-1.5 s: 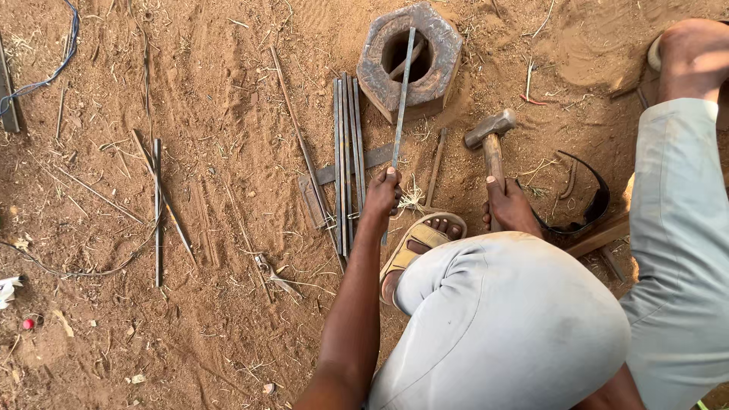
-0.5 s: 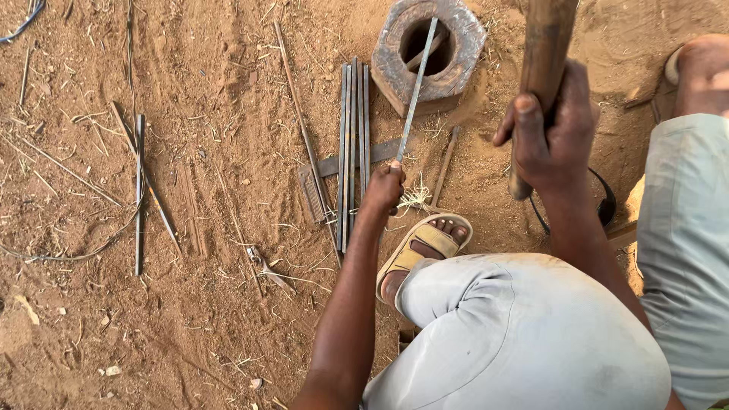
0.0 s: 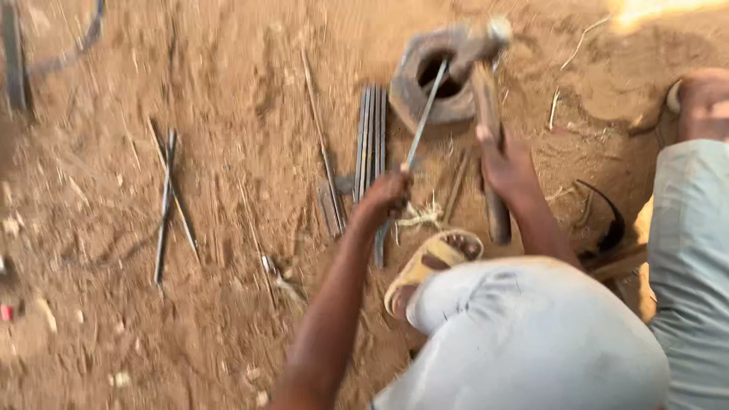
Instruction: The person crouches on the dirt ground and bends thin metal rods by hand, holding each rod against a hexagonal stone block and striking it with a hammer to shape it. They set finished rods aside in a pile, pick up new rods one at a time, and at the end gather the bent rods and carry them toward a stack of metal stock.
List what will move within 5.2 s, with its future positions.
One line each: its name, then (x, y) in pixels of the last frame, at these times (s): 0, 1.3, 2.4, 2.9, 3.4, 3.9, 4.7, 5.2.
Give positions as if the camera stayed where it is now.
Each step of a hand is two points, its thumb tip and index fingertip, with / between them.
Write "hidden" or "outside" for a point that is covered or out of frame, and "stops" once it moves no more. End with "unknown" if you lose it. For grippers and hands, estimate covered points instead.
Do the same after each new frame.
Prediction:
hammer with wooden handle: (487, 108) (514, 186) (527, 174) (536, 175) (534, 179) (527, 185) (509, 188) (510, 188)
blue-gray square metal rod: (415, 146) (425, 159) (367, 159) stops
square metal rod with yellow paint marks: (174, 189) (174, 189) (174, 189) (174, 189) (200, 196) (305, 192) (455, 30) (459, 28)
left hand: (405, 177)/(411, 187) (412, 189)/(407, 195) (272, 222)/(271, 220) (191, 232)/(178, 230) (214, 208)/(223, 204) (324, 243)/(344, 252) (455, 50)/(469, 50) (454, 35)/(468, 52)
right hand: (480, 131)/(484, 135) (508, 205)/(508, 216) (521, 193)/(527, 201) (530, 196)/(539, 206) (528, 197)/(538, 209) (516, 204)/(530, 215) (500, 207)/(512, 209) (503, 210)/(510, 218)

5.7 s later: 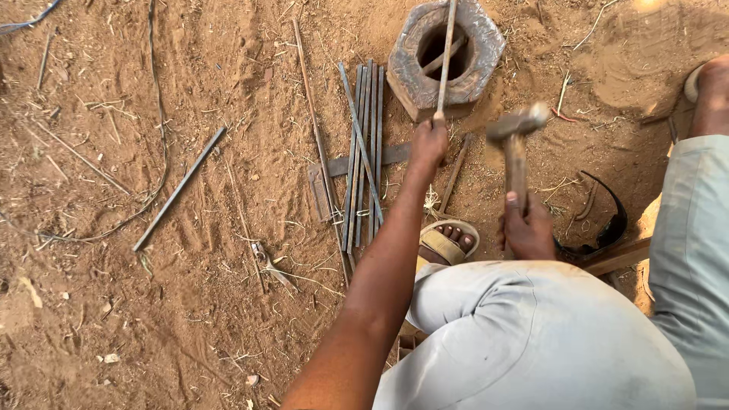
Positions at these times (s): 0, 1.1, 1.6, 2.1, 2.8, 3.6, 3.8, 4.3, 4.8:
hammer with wooden handle: (516, 167) (489, 86) (509, 114) (508, 116) (533, 53) (482, 50) (500, 91) (502, 112) (501, 124)
square metal rod with yellow paint marks: (448, 51) (459, 64) (469, 39) (471, 23) (437, 94) (424, 90) (431, 53) outside (439, 33)
left hand: (440, 119)/(445, 134) (453, 115)/(455, 136) (460, 78)/(481, 94) (467, 33)/(479, 53) (417, 184)/(422, 189) (413, 165)/(414, 171) (425, 111)/(439, 121) (431, 10)/(464, 10) (436, 105)/(445, 117)
right hand: (509, 193)/(506, 204) (489, 101)/(503, 93) (501, 130)/(503, 142) (499, 134)/(504, 144) (508, 91)/(518, 79) (476, 65)/(480, 70) (488, 112)/(499, 115) (492, 131)/(505, 137) (489, 145)/(493, 150)

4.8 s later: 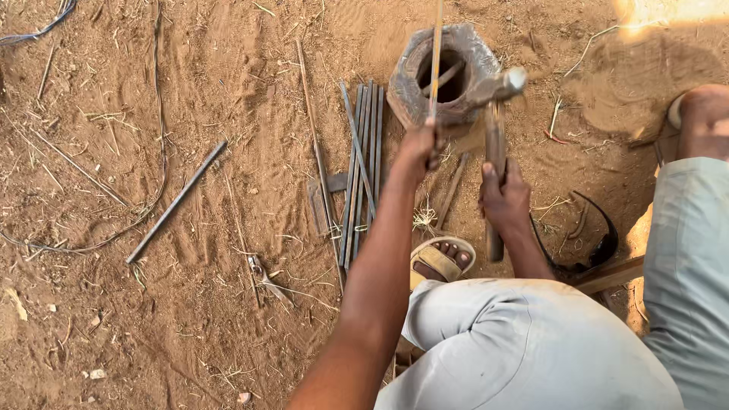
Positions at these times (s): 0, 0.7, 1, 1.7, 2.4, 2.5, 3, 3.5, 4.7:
hammer with wooden handle: (496, 143) (475, 61) (475, 70) (511, 43) (500, 76) (520, 118) (510, 184) (505, 182) (551, 113)
square metal rod with yellow paint marks: (436, 57) (436, 113) (436, 117) (436, 121) (432, 122) (432, 117) (427, 39) (365, 179) (399, 200)
left hand: (432, 124)/(441, 136) (422, 193)/(427, 205) (423, 195)/(429, 206) (424, 200)/(423, 205) (424, 196)/(425, 195) (423, 194)/(421, 186) (431, 112)/(435, 109) (389, 183)/(396, 174) (391, 228)/(399, 227)
right hand: (484, 163)/(488, 168) (466, 77)/(475, 75) (467, 84)/(475, 91) (505, 48)/(505, 60) (503, 94)/(507, 87) (517, 133)/(509, 143) (505, 200)/(509, 213) (501, 200)/(504, 211) (528, 162)/(524, 145)

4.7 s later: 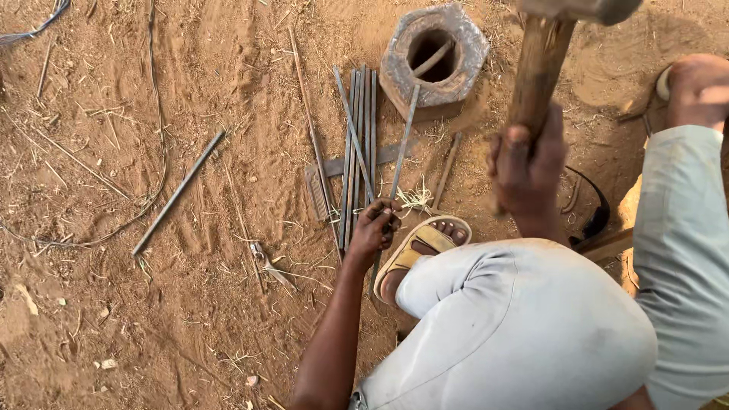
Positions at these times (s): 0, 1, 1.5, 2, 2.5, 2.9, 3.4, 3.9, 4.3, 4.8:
hammer with wooden handle: (535, 82) (522, 66) (490, 76) (486, 89) (468, 96) (497, 85) (497, 103) (479, 116) (497, 168) (494, 171)
square metal rod with yellow paint marks: (395, 182) (397, 181) (398, 177) (404, 177) (403, 179) (403, 182) (406, 180) (404, 181) (386, 172) (432, 33)
left hand: (389, 210)/(396, 209) (391, 203)/(397, 215) (391, 201)/(396, 210) (396, 195)/(403, 205) (397, 203)/(400, 206) (397, 206)/(396, 209) (397, 210)/(395, 208) (402, 207)/(398, 210) (383, 193)/(394, 193) (422, 72)/(439, 60)
right hand: (514, 131)/(511, 116) (510, 79)/(509, 60) (489, 89)/(487, 95) (484, 107)/(491, 114) (462, 116)/(474, 110) (493, 110)/(492, 117) (497, 123)/(495, 136) (468, 127)/(474, 158) (678, 41)/(662, 70) (688, 46)/(671, 72)

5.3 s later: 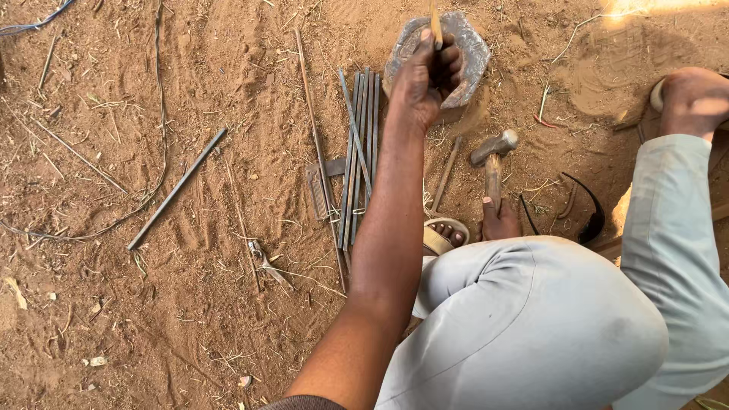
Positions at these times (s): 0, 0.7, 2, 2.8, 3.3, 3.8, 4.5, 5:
hammer with wooden handle: (493, 179) (490, 181) (476, 63) (484, 121) (485, 132) (485, 134) (514, 55) (497, 8)
square metal rod with yellow paint marks: (435, 23) (439, 39) (436, 111) (435, 95) (435, 24) (438, 20) (431, 92) (433, 102)
left hand: (431, 34)/(449, 41) (441, 42)/(456, 58) (426, 172)/(434, 184) (424, 125)/(440, 138) (434, 39)/(451, 44) (434, 25)/(449, 50) (423, 178)/(418, 176) (429, 190)/(423, 188)
right hand: (689, 60)/(674, 82) (676, 64)/(664, 82) (471, 77)/(473, 85) (478, 139)/(484, 145) (478, 149)/(485, 148) (478, 152)/(482, 157) (501, 94)/(506, 96) (489, 19)/(489, 26)

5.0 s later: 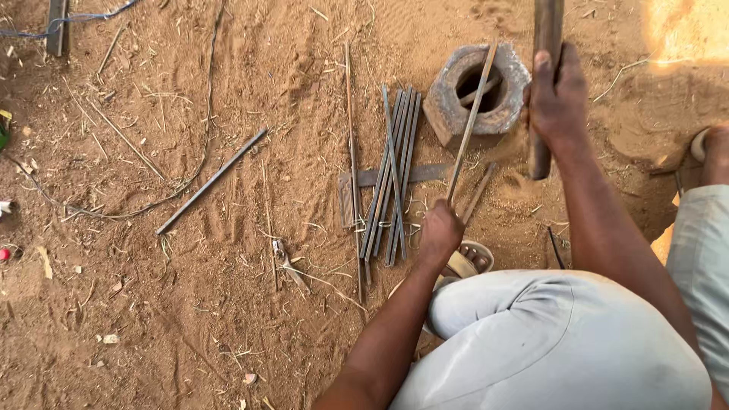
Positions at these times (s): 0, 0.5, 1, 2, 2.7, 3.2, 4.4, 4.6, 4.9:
hammer with wooden handle: (547, 46) (541, 165) (532, 192) (552, 215) (542, 196) (498, 132) (521, 205) (519, 196) (516, 198)
square metal rod with yellow paint marks: (469, 128) (441, 154) (390, 155) stops
dark gray square metal rod: (213, 181) (213, 181) (213, 181) (228, 188) (434, 196) (436, 189) (415, 141) (363, 142) (366, 208)
left hand: (454, 213)/(448, 210) (434, 221)/(434, 230) (354, 220)/(349, 216) (228, 207)/(220, 201) (427, 215)/(430, 226) (426, 210)/(431, 225) (415, 184)/(406, 173) (389, 162)/(389, 153) (377, 186)/(387, 167)
right hand: (538, 56)/(536, 62) (533, 185)/(529, 191) (524, 207)/(526, 217) (543, 228)/(546, 239) (539, 221)/(529, 238) (496, 146)/(499, 148) outside outside outside

